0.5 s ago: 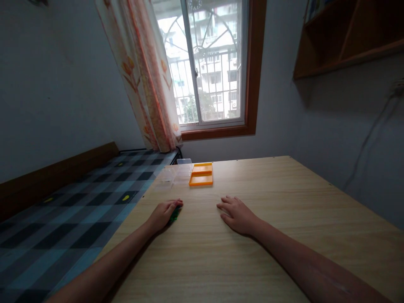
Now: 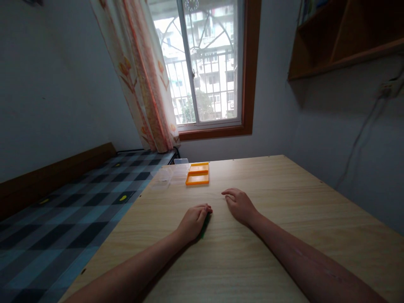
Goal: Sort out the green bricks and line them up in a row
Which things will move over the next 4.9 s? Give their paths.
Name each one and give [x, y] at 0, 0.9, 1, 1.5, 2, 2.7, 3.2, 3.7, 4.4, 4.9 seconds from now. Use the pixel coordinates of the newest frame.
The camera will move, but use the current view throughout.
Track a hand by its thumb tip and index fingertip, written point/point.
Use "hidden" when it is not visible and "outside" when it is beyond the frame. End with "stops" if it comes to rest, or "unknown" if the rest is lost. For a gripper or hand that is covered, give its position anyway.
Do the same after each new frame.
pile of small mixed-color bricks: [206, 225] [221, 237] [222, 237] [226, 239] [225, 247] [220, 240] stops
small green brick: hidden hidden hidden hidden hidden hidden hidden [233, 229] [224, 218] [225, 218]
left hand: [208, 207]/[214, 213] [225, 265]/[228, 219] [229, 269]/[233, 224] [232, 254]/[239, 232] [232, 266]/[241, 243] [213, 216]/[220, 220] [212, 221]/[222, 224] [211, 223]/[223, 227] [206, 224]/[220, 231] [206, 226]/[221, 230]
right hand: [227, 197]/[221, 195] [235, 191]/[229, 188] [234, 191]/[229, 189] [234, 192]/[228, 191] [233, 194]/[228, 193] [230, 207]/[223, 201] [235, 214]/[225, 219] [236, 230]/[234, 231] [232, 222]/[226, 223] [234, 228]/[227, 230]

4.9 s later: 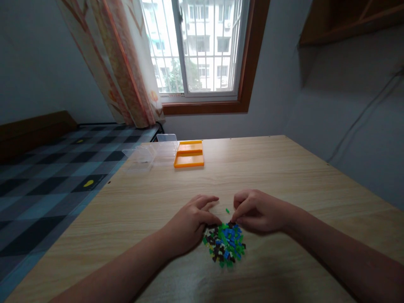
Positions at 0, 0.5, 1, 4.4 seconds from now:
small green brick: [227, 210] [225, 207] [217, 204] hidden
right hand: [240, 223]/[230, 226] [233, 213]/[225, 215] [238, 214]/[227, 218] [240, 211]/[234, 216]

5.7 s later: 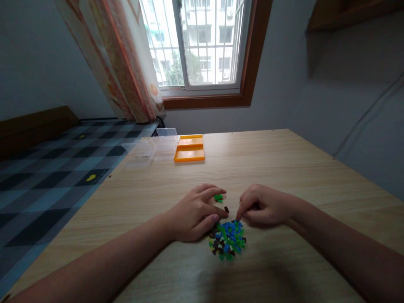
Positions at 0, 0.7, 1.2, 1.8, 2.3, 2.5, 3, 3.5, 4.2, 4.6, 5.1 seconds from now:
left hand: [219, 218]/[230, 219] [224, 227]/[231, 228] [224, 228]/[230, 227] [222, 225]/[225, 226] [226, 236]/[227, 235] [224, 231]/[223, 231] [223, 228]/[228, 224] [220, 221]/[222, 222] [210, 193]/[218, 197] [222, 225]/[231, 220] [225, 236]/[232, 223]
right hand: [249, 216]/[236, 224] [249, 218]/[235, 225] [247, 218]/[232, 225] [245, 223]/[232, 232] [243, 226]/[230, 235] [242, 223]/[229, 230] [239, 220]/[230, 226] [240, 217]/[229, 222] [242, 204]/[228, 209] [251, 215]/[236, 226] [245, 219]/[242, 227]

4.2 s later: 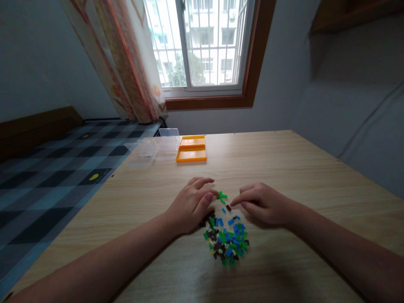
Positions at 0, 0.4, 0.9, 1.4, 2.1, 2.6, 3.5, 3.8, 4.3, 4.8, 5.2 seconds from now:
small green brick: hidden hidden [241, 224] [242, 223] [240, 207] [225, 196] hidden hidden hidden hidden hidden
small green brick: hidden hidden hidden hidden hidden hidden hidden hidden [242, 229] [240, 225] [243, 218]
left hand: [212, 194]/[220, 197] [224, 227]/[233, 221] [228, 237]/[234, 225] [228, 241]/[234, 225] [231, 251]/[236, 231] [208, 190]/[218, 194] [223, 219]/[230, 209] [225, 224]/[232, 215] [232, 253]/[243, 229] [209, 198]/[221, 197] [211, 198]/[222, 197]
right hand: [244, 205]/[230, 210] [253, 217]/[238, 228] [247, 221]/[244, 229] [248, 220]/[245, 228] [251, 209]/[243, 213] [240, 200]/[227, 197] [254, 225]/[243, 235] [254, 224]/[244, 234] [256, 223]/[245, 234] [255, 223]/[241, 231] [256, 215]/[243, 221]

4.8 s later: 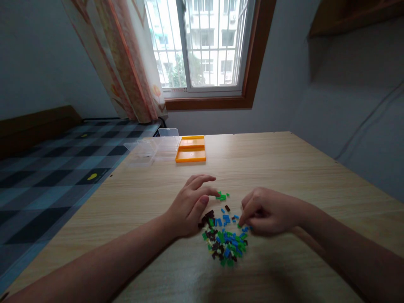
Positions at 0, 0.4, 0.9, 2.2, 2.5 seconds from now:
small green brick: [239, 226] [242, 219] [242, 218] [227, 194] [227, 195]
left hand: [208, 198]/[221, 198] [210, 198]/[221, 198] [210, 198]/[221, 198] [209, 203]/[222, 202] [210, 204]/[221, 208]
right hand: [254, 223]/[240, 232] [255, 215]/[242, 222] [247, 221]/[241, 218] [232, 193]/[230, 196] [241, 213]/[241, 213]

